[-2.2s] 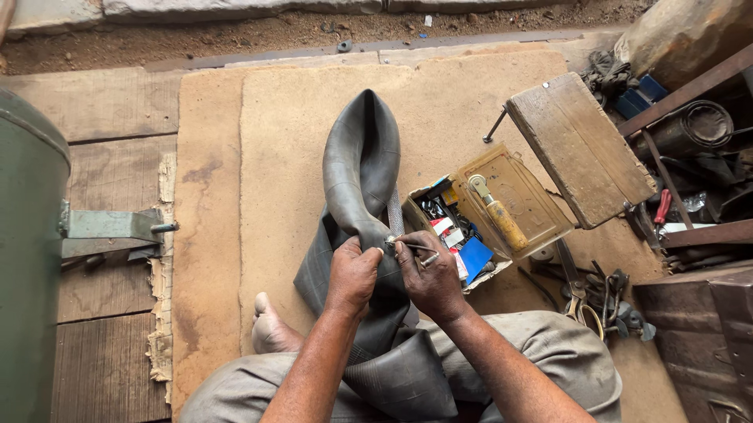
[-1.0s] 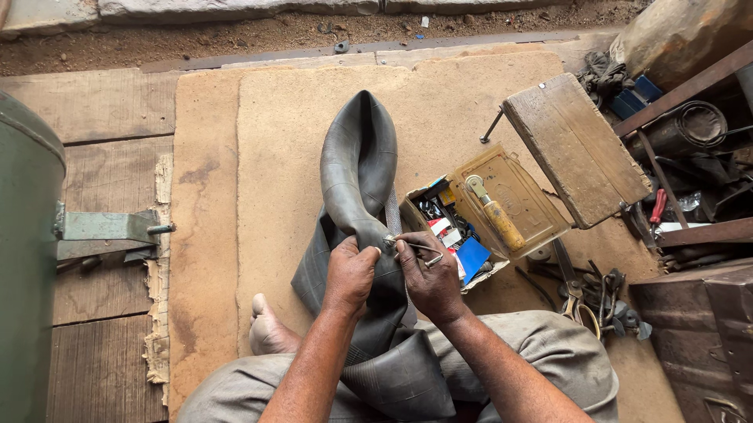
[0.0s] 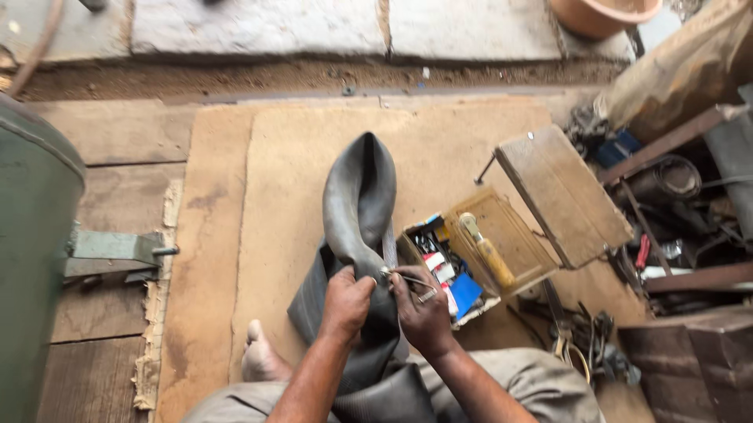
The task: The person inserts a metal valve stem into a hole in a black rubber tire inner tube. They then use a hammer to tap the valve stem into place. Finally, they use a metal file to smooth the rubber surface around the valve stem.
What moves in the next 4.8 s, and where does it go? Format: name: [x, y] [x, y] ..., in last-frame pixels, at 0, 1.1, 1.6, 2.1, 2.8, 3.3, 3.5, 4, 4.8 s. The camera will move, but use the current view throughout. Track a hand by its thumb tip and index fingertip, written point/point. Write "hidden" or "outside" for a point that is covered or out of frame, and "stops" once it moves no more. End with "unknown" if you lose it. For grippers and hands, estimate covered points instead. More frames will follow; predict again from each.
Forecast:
black rubber inner tube: [366, 268] [365, 264] [366, 264] [365, 265] [363, 265] [319, 263] [309, 261] [317, 259] [341, 275]
thin metal valve tool with loop handle: [418, 286] [426, 280] [420, 284] [415, 287] [432, 278] [377, 299] [349, 291] [387, 275] [455, 245]
left hand: [372, 279]/[375, 277] [369, 276]/[372, 270] [371, 276]/[373, 268] [371, 279]/[375, 273] [364, 273]/[367, 267] [298, 242]/[300, 239] [285, 239]/[287, 237] [297, 240]/[304, 229] [310, 256]/[311, 243]
right hand: [395, 278]/[394, 273] [400, 276]/[396, 268] [395, 278]/[391, 270] [393, 279]/[391, 273] [410, 268]/[403, 260] [366, 292]/[368, 277] [351, 286]/[339, 267] [326, 269]/[314, 239] [456, 242]/[456, 240]

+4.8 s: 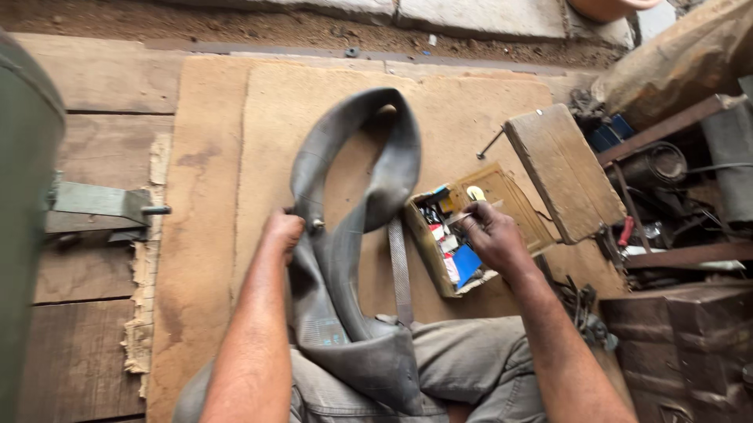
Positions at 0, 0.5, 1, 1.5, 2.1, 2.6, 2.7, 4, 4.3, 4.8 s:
black rubber inner tube: [332, 244] [331, 245] [324, 236] [334, 242] [341, 247] [355, 241] [354, 242] [344, 233] [346, 230] [342, 226]
metal roller with wooden handle: [478, 200] [478, 200] [478, 200] [478, 200] [478, 200] [505, 208] [508, 206] [318, 241] [318, 238] [313, 229]
left hand: [301, 224]/[301, 211] [305, 207]/[300, 207] [295, 195]/[304, 197] [316, 222]/[301, 191] [330, 244]/[313, 202] [337, 245]/[321, 202] [336, 243]/[320, 201] [340, 238]/[324, 194] stops
right hand: [460, 215]/[458, 214] [371, 214]/[368, 201] [329, 190]/[322, 210] [336, 217]/[347, 210] [341, 209]/[345, 199] [506, 218]/[523, 211] [508, 222]/[526, 212] [340, 254]/[347, 231] [335, 248]/[347, 227] [333, 250]/[338, 229]

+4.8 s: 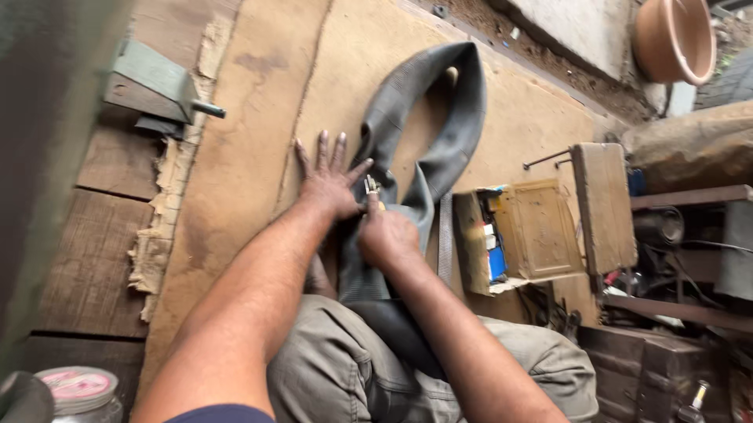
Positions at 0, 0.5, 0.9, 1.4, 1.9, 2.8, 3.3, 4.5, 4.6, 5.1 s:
black rubber inner tube: [376, 202] [390, 206] [389, 212] [379, 202] [368, 204] [387, 246] [391, 240] [344, 228] [349, 227] [351, 223]
metal roller with wooden handle: [374, 197] [379, 202] [372, 211] [364, 206] [388, 214] [481, 309] [552, 283] [624, 248] [623, 253] [585, 274]
small wooden stool: [604, 207] [604, 207] [604, 207] [604, 207] [604, 207] [604, 207] [604, 207] [579, 191] [566, 197] [540, 218]
left hand: [372, 208]/[369, 159] [367, 211]/[377, 160] [362, 217]/[369, 164] [355, 171]/[350, 155] [372, 177]/[363, 176] [384, 230]/[383, 236] [377, 223]/[381, 222] [312, 196]/[315, 182] [312, 195]/[315, 181] [317, 191]/[319, 179]
right hand: [372, 224]/[377, 204] [369, 232]/[381, 203] [361, 229]/[372, 202] [350, 223]/[372, 219] [386, 217]/[384, 218] [464, 321]/[466, 303] [547, 286]/[546, 270] [608, 234]/[613, 227] [605, 246]/[601, 234] [573, 269]/[572, 262]

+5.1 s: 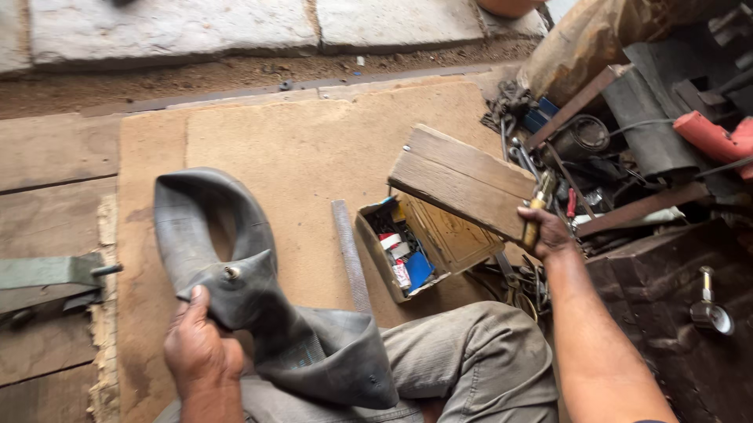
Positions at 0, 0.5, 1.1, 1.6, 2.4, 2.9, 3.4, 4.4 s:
black rubber inner tube: [247, 294] [255, 290] [259, 278] [264, 284] [261, 286] [261, 293] [255, 293] [249, 298]
metal roller with wooden handle: [537, 209] [519, 177] [491, 225] [508, 242] [516, 197] [501, 195] [413, 180] [432, 272]
small wooden stool: [464, 183] [440, 167] [444, 161] [444, 161] [437, 162] [420, 134] [420, 134] [409, 218]
tan plastic toolbox with hinged lid: [404, 247] [404, 247] [404, 247] [423, 252] [414, 249] [419, 251] [441, 288] [441, 288]
left hand: [194, 287]/[200, 275] [203, 285]/[211, 271] [218, 269]/[229, 257] [218, 273]/[229, 260] [212, 279]/[219, 266] [210, 281]/[216, 273] [207, 282]/[217, 266] [205, 282]/[215, 267]
right hand: [522, 211]/[523, 204] [500, 183]/[502, 163] [475, 234]/[482, 223] [498, 263]/[503, 246] [495, 195]/[504, 199] [480, 194]/[481, 194] [401, 192]/[413, 187] [412, 264]/[411, 266]

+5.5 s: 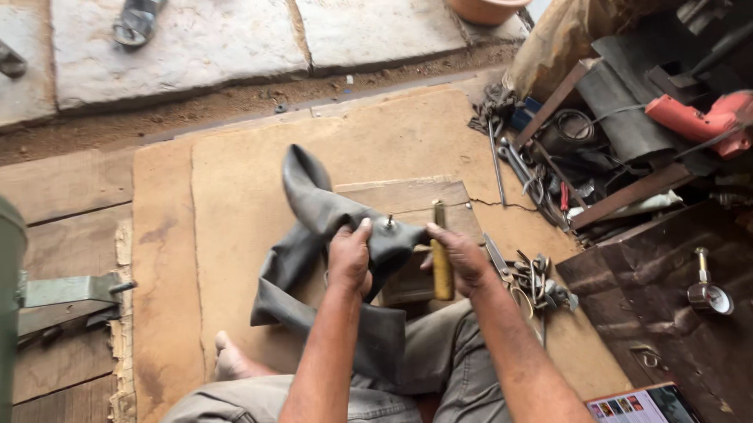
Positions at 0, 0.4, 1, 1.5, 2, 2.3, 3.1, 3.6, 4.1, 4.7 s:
black rubber inner tube: [374, 247] [383, 247] [378, 244] [369, 243] [367, 240] [368, 240] [353, 243] stops
metal roller with wooden handle: [440, 250] [435, 252] [428, 231] [404, 202] [403, 202] [406, 203] [399, 238] [383, 239] stops
left hand: [367, 216]/[371, 211] [376, 193]/[375, 203] [377, 207]/[361, 208] [371, 192]/[334, 189] [365, 196]/[354, 185] [396, 238]/[372, 201] [400, 246]/[370, 199] [393, 249]/[370, 199] [390, 240]/[371, 197] [394, 242]/[373, 196]
right hand: [430, 225]/[423, 231] [411, 242]/[409, 245] [410, 238]/[430, 229] [385, 218]/[398, 210] [381, 216]/[400, 218] [384, 217]/[399, 213] [400, 255]/[400, 227] [388, 258]/[388, 231] [389, 258]/[392, 243] [387, 250]/[391, 243]

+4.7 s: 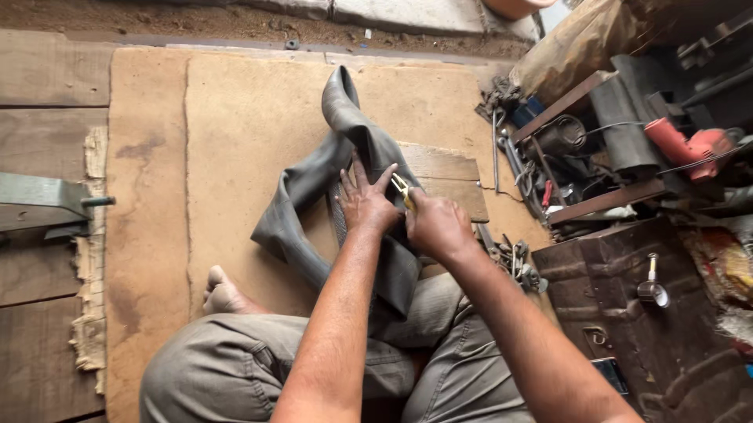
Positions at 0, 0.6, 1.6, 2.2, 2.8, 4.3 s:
metal roller with wooden handle: [407, 197] [421, 201] [384, 147] [386, 153] [376, 152] [389, 161]
left hand: [410, 209]/[396, 162] [412, 212]/[391, 160] [416, 213]/[383, 167] [414, 213]/[384, 163] [413, 209]/[378, 152] [412, 217]/[382, 158]
right hand: [413, 213]/[415, 207] [429, 220]/[431, 196] [358, 103]/[361, 111] [362, 103]/[365, 115] [354, 111]/[358, 118] [371, 108]/[373, 116]

